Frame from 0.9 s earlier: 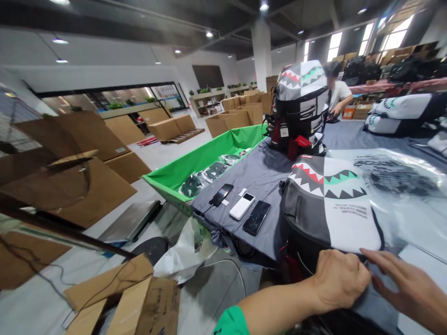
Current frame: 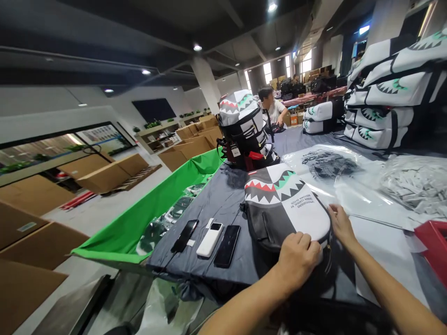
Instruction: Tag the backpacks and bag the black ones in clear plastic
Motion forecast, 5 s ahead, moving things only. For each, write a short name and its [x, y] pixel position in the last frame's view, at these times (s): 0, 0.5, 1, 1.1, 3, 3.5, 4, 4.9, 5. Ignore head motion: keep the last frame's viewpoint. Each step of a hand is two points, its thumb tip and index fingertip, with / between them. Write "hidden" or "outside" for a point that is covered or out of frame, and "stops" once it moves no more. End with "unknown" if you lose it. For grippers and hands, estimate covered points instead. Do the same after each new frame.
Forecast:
translucent white wrapping sheet: [384, 259] [384, 259] [384, 259] [384, 259] hidden [318, 316] [294, 295] [299, 296] [306, 298]
left hand: [317, 250]/[312, 258] [333, 265]/[325, 262] [347, 253]/[341, 256] [348, 264]/[337, 262] outside/[386, 297] [314, 293]/[325, 298] [284, 270]/[286, 275] [304, 291]/[303, 283] [305, 291]/[303, 285]
right hand: [327, 208]/[327, 210] [330, 256]/[324, 246] [299, 284]/[298, 276] [295, 286]/[295, 274] unknown

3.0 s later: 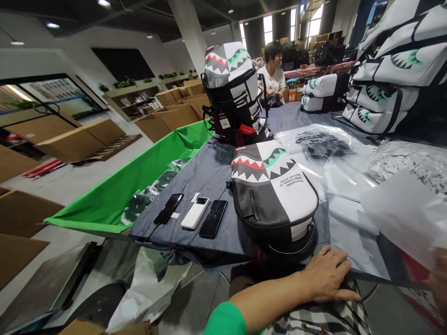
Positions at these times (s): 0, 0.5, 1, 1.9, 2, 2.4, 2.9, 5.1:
translucent white wrapping sheet: hidden [296, 285] [275, 264] [280, 266] [286, 267] [301, 250] [307, 244] [294, 256]
left hand: [363, 305]/[355, 264] [294, 263]/[303, 266] [268, 242]/[269, 246] [285, 260]/[284, 253] [285, 259]/[284, 255] [280, 257]/[287, 257] [293, 252]/[295, 246] [279, 250]/[285, 254]

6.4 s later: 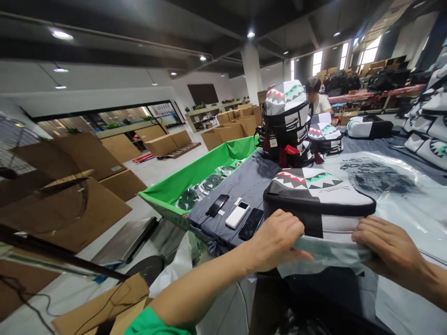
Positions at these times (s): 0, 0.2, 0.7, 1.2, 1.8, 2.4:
translucent white wrapping sheet: [327, 254] [330, 237] [317, 247] [319, 266] [323, 276] [323, 283]
left hand: [316, 258]/[299, 240] [299, 217]/[295, 228] [289, 231]/[289, 240] [294, 252]/[296, 261] [310, 280]/[307, 263] [306, 279]/[308, 280]
right hand: [355, 249]/[352, 245] [344, 246]/[350, 237] [334, 260]/[340, 253] [348, 269]/[339, 267] [349, 276]/[336, 271] [342, 273]/[340, 280]

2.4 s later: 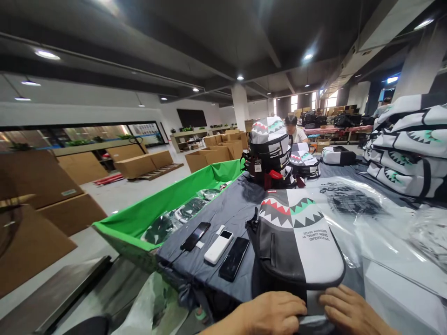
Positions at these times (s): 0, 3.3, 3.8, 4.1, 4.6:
translucent white wrapping sheet: [313, 323] [341, 324] [338, 311] outside [317, 328]
left hand: [295, 322]/[298, 322] outside outside/[328, 334] outside outside/[309, 311]
right hand: [329, 306]/[329, 316] [341, 318]/[339, 316] [350, 297]/[352, 309] [333, 334]/[327, 317] [328, 317]/[324, 315]

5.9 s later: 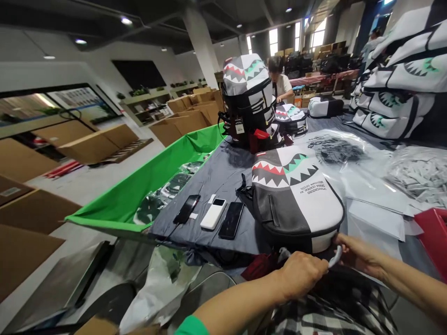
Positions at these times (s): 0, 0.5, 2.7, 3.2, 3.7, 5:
translucent white wrapping sheet: [335, 258] [326, 245] [312, 256] [310, 258] [335, 235] [335, 240]
left hand: [323, 270]/[321, 272] [320, 258]/[320, 265] [285, 246]/[289, 248] [278, 244]/[290, 259] [343, 231]/[329, 248] [337, 249]/[332, 248]

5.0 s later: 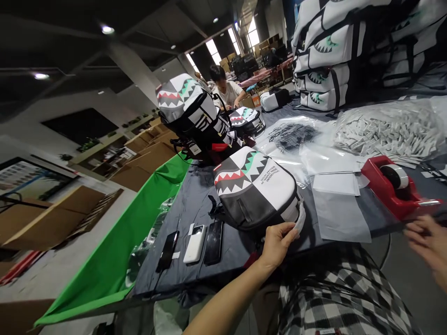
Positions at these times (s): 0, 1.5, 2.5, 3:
black and white shark-mouth backpack: [256, 189] [257, 189] [258, 189] [230, 187]
translucent white wrapping sheet: [300, 221] [300, 218] [305, 211] [195, 260]
left hand: [300, 230]/[301, 229] [298, 232]/[298, 223] [312, 216]/[311, 226] [148, 211]/[166, 214]
right hand: [388, 215]/[400, 231] [300, 238]/[298, 238] [305, 244]/[302, 241] [270, 218]/[264, 189]

